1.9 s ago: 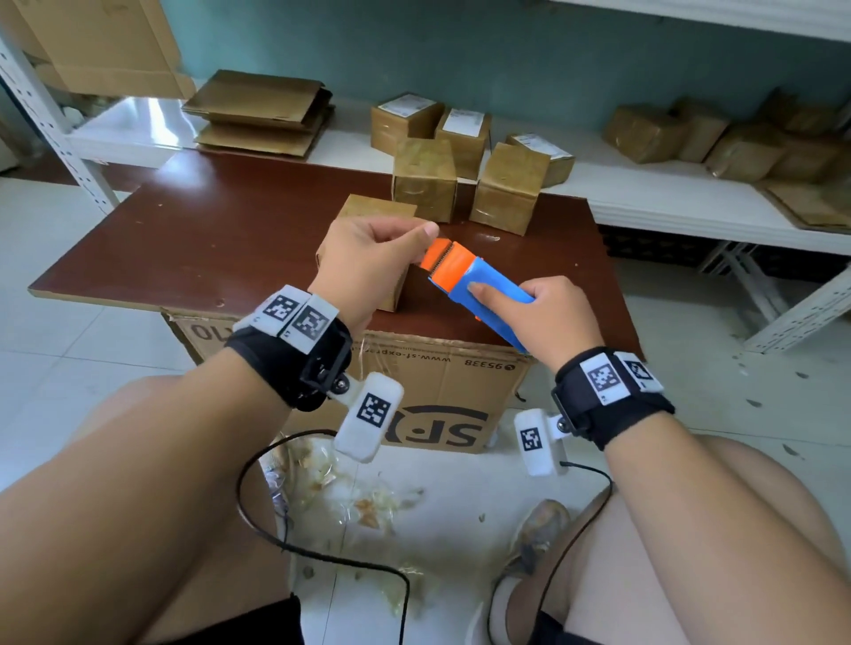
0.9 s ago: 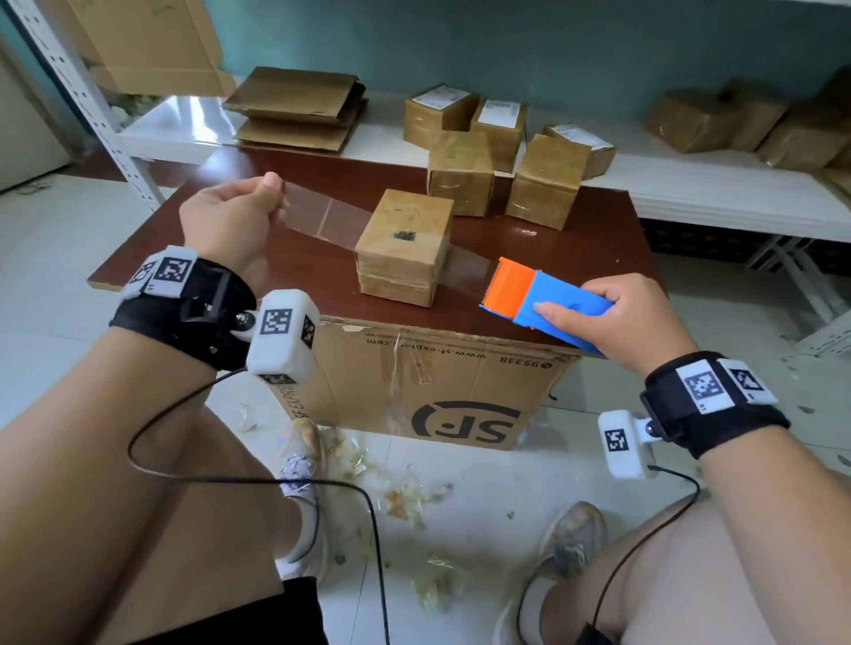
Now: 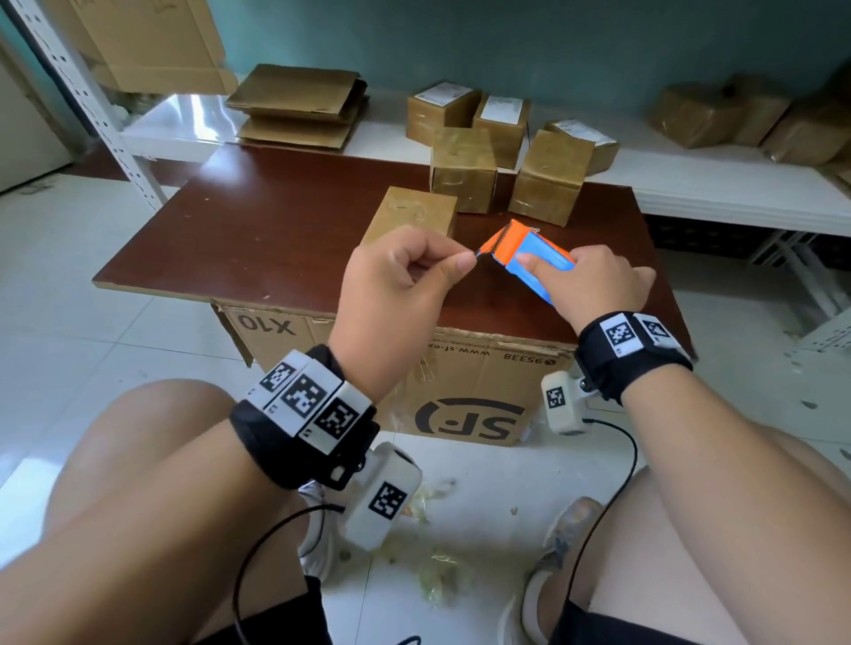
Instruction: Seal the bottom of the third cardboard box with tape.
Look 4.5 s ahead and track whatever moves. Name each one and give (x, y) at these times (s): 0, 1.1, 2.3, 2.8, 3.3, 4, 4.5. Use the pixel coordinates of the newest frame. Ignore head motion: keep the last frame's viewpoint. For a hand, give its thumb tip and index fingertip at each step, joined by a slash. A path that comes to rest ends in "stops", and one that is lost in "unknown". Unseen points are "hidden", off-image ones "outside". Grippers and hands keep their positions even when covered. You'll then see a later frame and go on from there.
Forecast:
orange and blue tape dispenser: (536, 259) (580, 268) stops
strip of clear tape: (473, 255) (448, 258) (413, 239) (412, 206) (408, 213) (406, 218) (416, 219)
left hand: (462, 258)/(463, 265) (435, 210)/(440, 226) (334, 166)/(336, 168) (334, 167)/(327, 174) (329, 192)/(324, 193) (336, 204)/(337, 212) (354, 232)/(358, 242)
right hand: (526, 250)/(568, 288) (415, 315)/(432, 303) (485, 297)/(497, 306) (488, 216)/(496, 224) (473, 206)/(478, 221) (468, 222)/(471, 235) (468, 223)/(474, 237)

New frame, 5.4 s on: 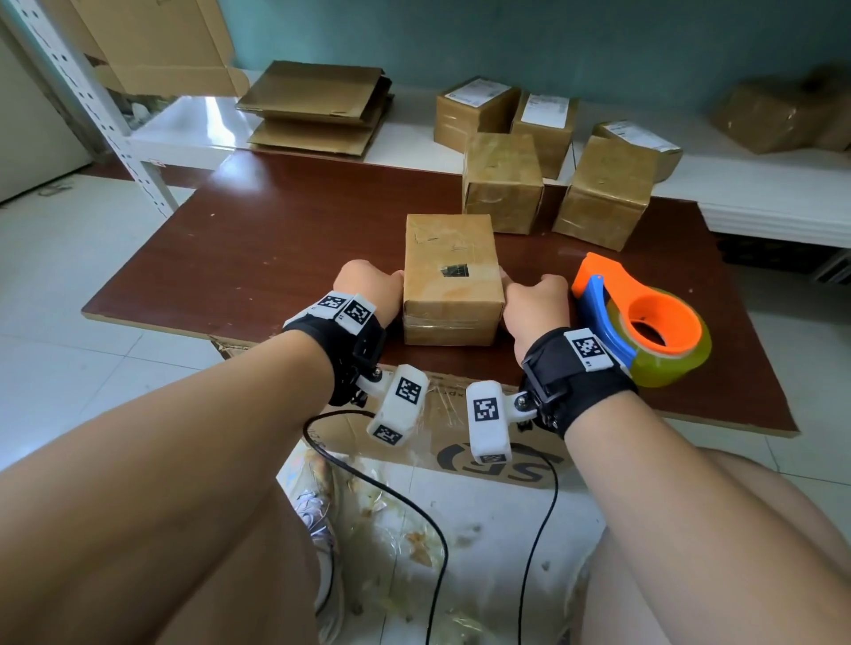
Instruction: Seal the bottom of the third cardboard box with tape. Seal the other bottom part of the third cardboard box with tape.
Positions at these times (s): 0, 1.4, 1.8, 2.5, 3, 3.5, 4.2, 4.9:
small cardboard box with black mark: (452, 278) (470, 300) (507, 280) (504, 289) stops
orange and blue tape dispenser: (642, 323) (656, 317) (662, 297) (636, 296) (640, 302) (595, 343) (579, 368) (574, 389)
left hand: (395, 274)/(381, 294) (422, 297)/(420, 315) (489, 279)/(484, 284) (556, 307)/(543, 296) (547, 259)/(567, 299) (518, 245)/(532, 256) (498, 261)/(508, 294) (476, 283)/(480, 296)
right hand: (503, 264)/(543, 275) (577, 314)/(642, 302) (661, 280)/(665, 304) (731, 247)/(622, 263) (672, 270)/(618, 280) (595, 330)/(639, 382) (583, 350)/(642, 403) (560, 380)/(650, 422)

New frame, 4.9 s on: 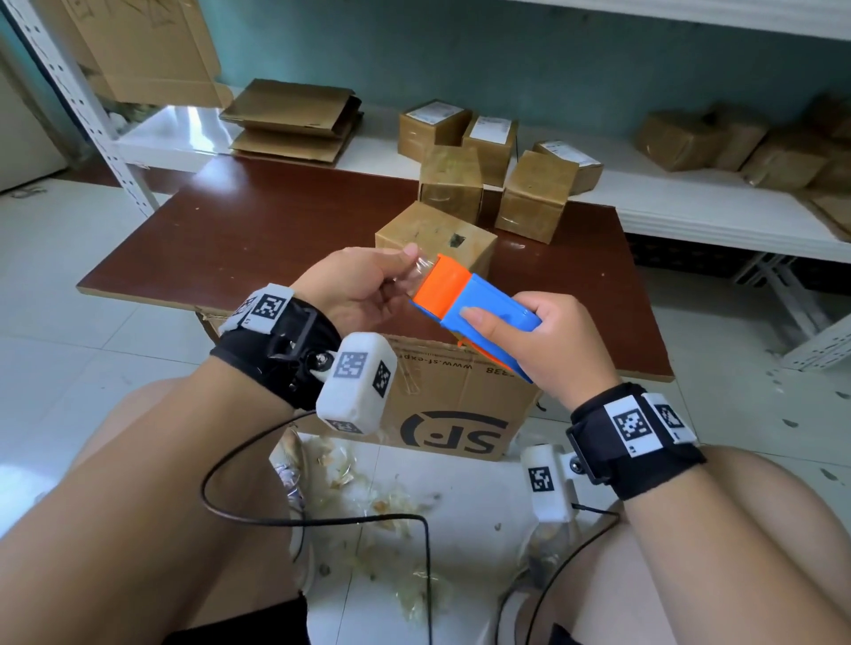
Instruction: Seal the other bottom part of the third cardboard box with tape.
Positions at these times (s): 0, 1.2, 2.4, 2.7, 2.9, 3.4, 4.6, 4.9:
orange and blue tape dispenser: (476, 314) (597, 339) (591, 286) stops
strip of clear tape: (419, 271) (391, 262) (446, 257) (416, 227) (412, 251) (423, 208) (433, 227) (437, 241)
left hand: (416, 251)/(419, 261) (238, 197)/(255, 213) (395, 186)/(410, 198) (303, 129)/(320, 140) (285, 136)/(297, 145) (301, 136)/(306, 145) (314, 205)/(319, 211) (321, 223)/(324, 228)
right hand: (471, 312)/(536, 344) (587, 336)/(631, 368) (415, 321)/(424, 303) (470, 342)/(493, 336) (502, 333)/(503, 329) (538, 250)/(538, 260) (550, 228)/(552, 240) (546, 234)/(545, 246)

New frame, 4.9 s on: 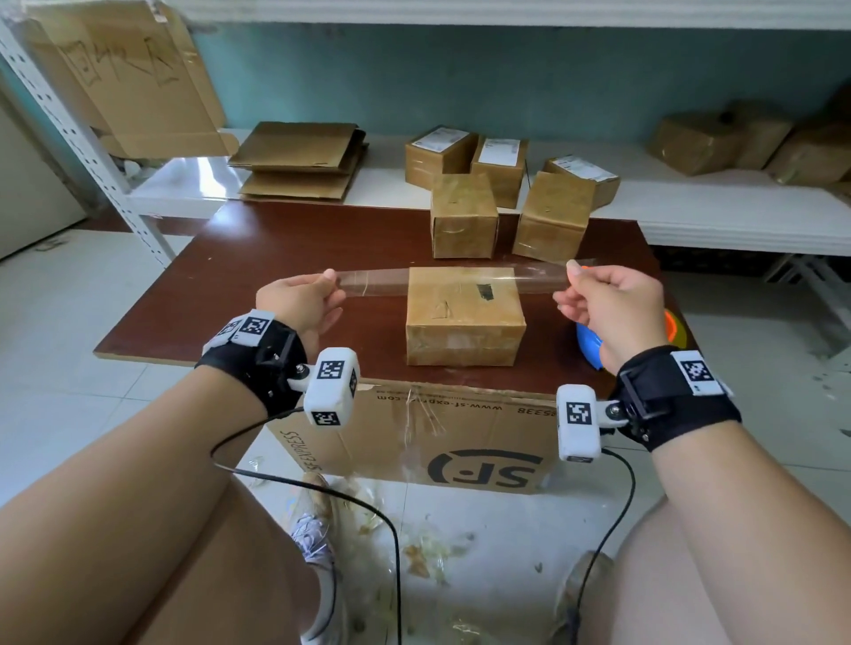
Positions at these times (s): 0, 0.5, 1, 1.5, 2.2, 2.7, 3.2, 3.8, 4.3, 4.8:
small cardboard box with black mark: (464, 315) (464, 315) (464, 315) (464, 315) (471, 314) (505, 277) (524, 261) (542, 266) (510, 281) (532, 272)
strip of clear tape: (455, 281) (457, 285) (453, 287) (454, 288) (468, 280) (489, 242) (496, 228) (512, 235) (484, 251) hidden
left hand: (334, 271)/(337, 275) (344, 292)/(344, 300) (338, 312)/(343, 313) (376, 324)/(378, 337) (396, 312)/(399, 332) (386, 274)/(398, 284) (400, 260)/(404, 267) (407, 279)/(419, 286) (423, 313)/(434, 303) (424, 246)/(444, 287)
right hand: (572, 266)/(571, 277) (568, 275)/(568, 292) (535, 303)/(539, 314) (517, 308)/(522, 320) (539, 340)/(523, 326) (527, 304)/(521, 290) (579, 245)/(546, 253) (571, 263)/(564, 263) (533, 276)/(544, 278) (506, 276)/(567, 254)

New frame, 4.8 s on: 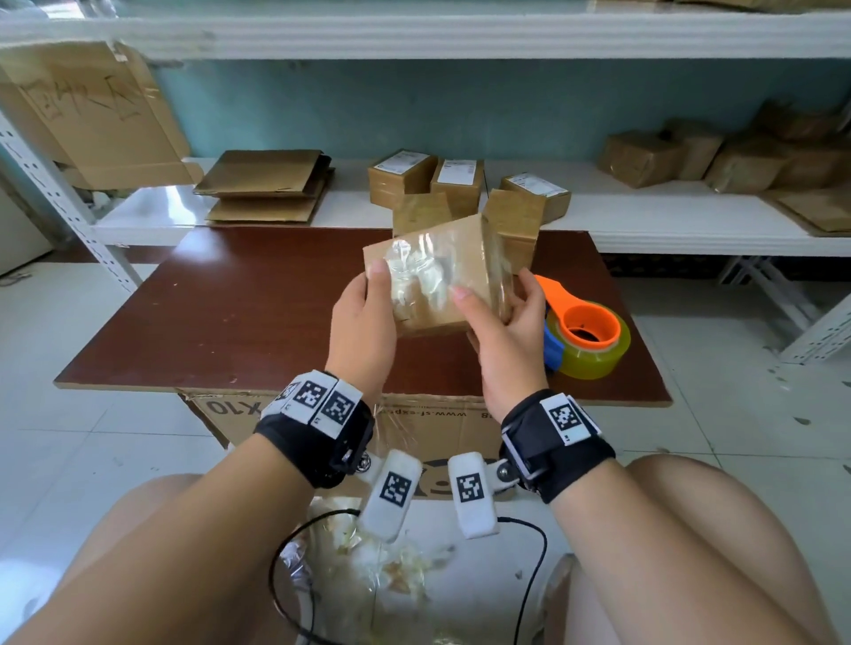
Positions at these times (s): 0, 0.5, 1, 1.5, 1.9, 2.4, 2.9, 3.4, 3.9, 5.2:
small cardboard box with black mark: (437, 275) (453, 280) (454, 281) (435, 312) (416, 315) (427, 324) (450, 324) (454, 323) (452, 322) (410, 306)
left hand: (375, 260)/(397, 299) (420, 289)/(416, 324) (429, 284)/(427, 291) (425, 282)/(398, 330) (423, 284)/(380, 337) (399, 277)/(373, 333) (419, 281)/(400, 334) (422, 284)/(412, 330) (431, 285)/(415, 311) (427, 281)/(374, 295)
right hand: (450, 284)/(512, 263) (433, 300)/(535, 260) (460, 279)/(496, 243) (433, 307)/(471, 247) (432, 313)/(460, 256) (434, 307)/(442, 288) (440, 286)/(490, 297) (437, 290)/(493, 303) (443, 279)/(489, 298) (402, 352)/(463, 270)

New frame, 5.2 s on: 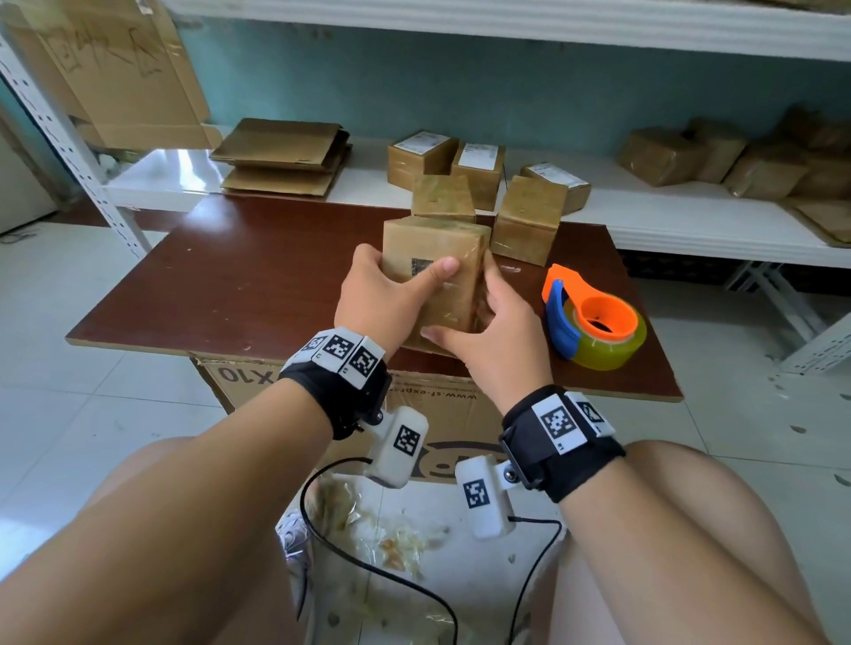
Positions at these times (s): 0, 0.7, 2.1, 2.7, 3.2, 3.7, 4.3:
small cardboard box with black mark: (433, 283) (425, 289) (431, 314) (454, 272) (470, 278) (466, 279) (478, 291)
left hand: (454, 258)/(398, 270) (441, 259)/(391, 280) (438, 259)/(383, 296) (435, 242)/(415, 242) (449, 277)/(438, 231) (446, 263)/(441, 226) (470, 279)/(454, 240)
right hand: (423, 328)/(488, 251) (409, 355)/(470, 265) (430, 307)/(463, 286) (485, 262)/(473, 291) (492, 245)/(488, 281) (492, 248)/(490, 275) (481, 266)/(498, 287)

